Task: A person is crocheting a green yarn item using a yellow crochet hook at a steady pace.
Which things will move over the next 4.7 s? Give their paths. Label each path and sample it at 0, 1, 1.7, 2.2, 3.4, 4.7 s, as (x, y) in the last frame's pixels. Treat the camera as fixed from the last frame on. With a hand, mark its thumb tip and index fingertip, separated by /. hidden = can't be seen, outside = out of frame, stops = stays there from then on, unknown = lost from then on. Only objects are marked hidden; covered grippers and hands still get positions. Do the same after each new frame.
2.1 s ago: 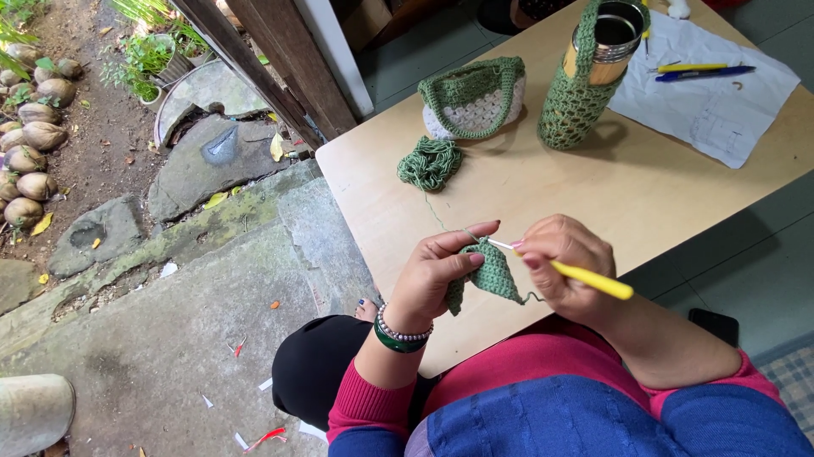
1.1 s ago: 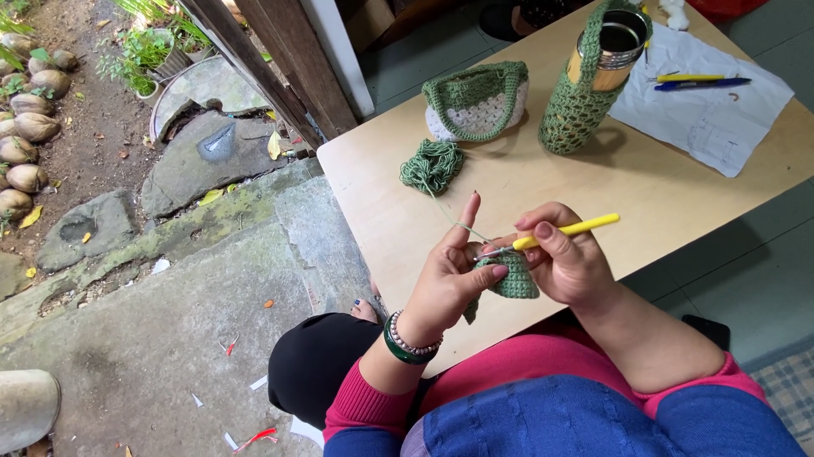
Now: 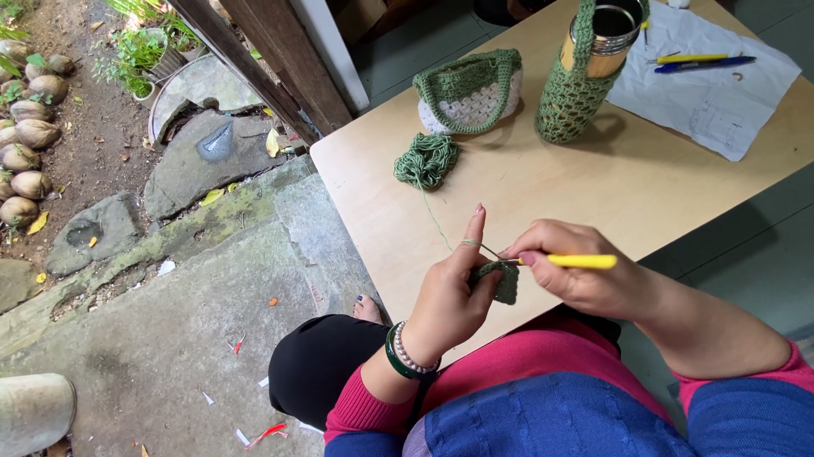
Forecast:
yellow crochet hook: (560, 260) (569, 297) (536, 236) (511, 244) (556, 263) (547, 223)
small green crochet piece: (499, 279) (481, 272) (489, 273) (478, 232) (477, 276) (490, 295)
left hand: (494, 277)/(482, 210) (486, 264)/(470, 202) (489, 257)/(463, 200) (476, 242)/(417, 216) (478, 272)/(440, 207) (478, 275)/(464, 209)
right hand: (521, 255)/(508, 252) (541, 298)/(521, 284) (531, 220)/(510, 228) (516, 234)/(493, 230) (542, 276)/(527, 260) (536, 218)/(524, 228)

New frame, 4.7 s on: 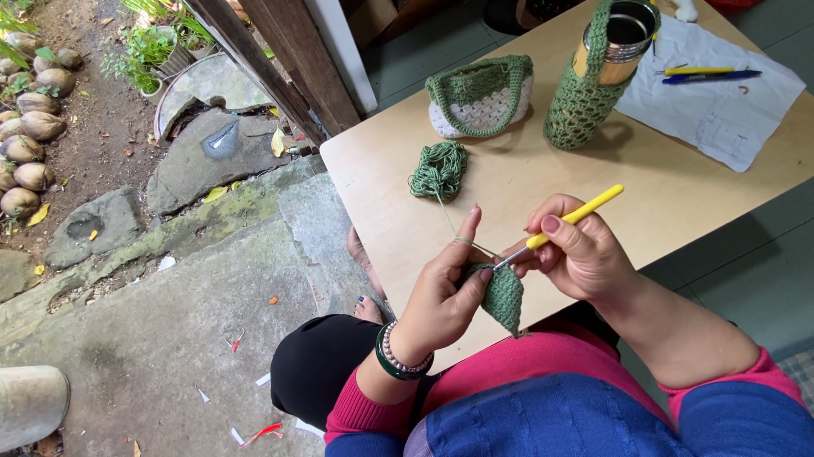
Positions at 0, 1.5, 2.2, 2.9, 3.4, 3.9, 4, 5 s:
yellow crochet hook: (557, 226) (545, 287) (575, 316) (545, 241) (540, 233) (551, 222) (550, 224) (529, 230)
small green crochet piece: (500, 294) (499, 275) (490, 284) (493, 267) (513, 271) (541, 268) (545, 268) (505, 269)
left hand: (488, 275)/(477, 210) (491, 265)/(474, 214) (495, 271)/(487, 211) (497, 261)/(453, 191) (506, 261)/(434, 192) (478, 255)/(470, 254) (476, 245)/(464, 249) (505, 256)/(493, 215)
right hand: (547, 221)/(535, 231) (509, 272)/(505, 263) (538, 318)/(526, 303) (536, 229)/(522, 234) (528, 221)/(510, 236) (533, 216)/(529, 234) (530, 219)/(529, 237) (518, 222)/(504, 225)

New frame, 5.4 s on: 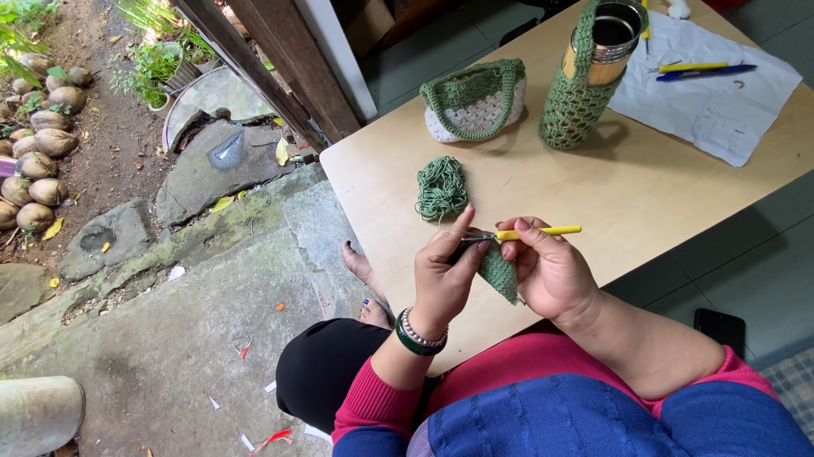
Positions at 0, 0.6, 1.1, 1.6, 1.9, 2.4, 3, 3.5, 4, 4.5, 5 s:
yellow crochet hook: (521, 234) (545, 241) (568, 267) (550, 253) (551, 238) (561, 232) (558, 264) (553, 313) (587, 288) (545, 247) (531, 245)
small green crochet piece: (496, 268) (488, 276) (471, 297) (494, 289) (496, 277) (493, 296) (498, 298) (490, 287) (496, 285) (508, 280) (483, 255)
left hand: (486, 244)/(471, 208) (484, 257)/(465, 218) (476, 282)/(478, 237) (499, 280)/(489, 238) (495, 268)/(486, 230) (476, 266)/(485, 235) (481, 272)/(498, 241) (493, 285)/(504, 241) (487, 276)/(491, 239) (505, 280)/(467, 206) (485, 253)/(427, 230)
right hand: (521, 221)/(504, 223) (540, 241)/(524, 237) (553, 275)/(533, 268) (541, 247)/(521, 258) (537, 227)/(522, 237) (551, 223)/(540, 235) (522, 261)/(516, 259) (516, 319)/(510, 306) (562, 292)/(541, 285) (537, 237)/(520, 246) (523, 234)/(508, 235)

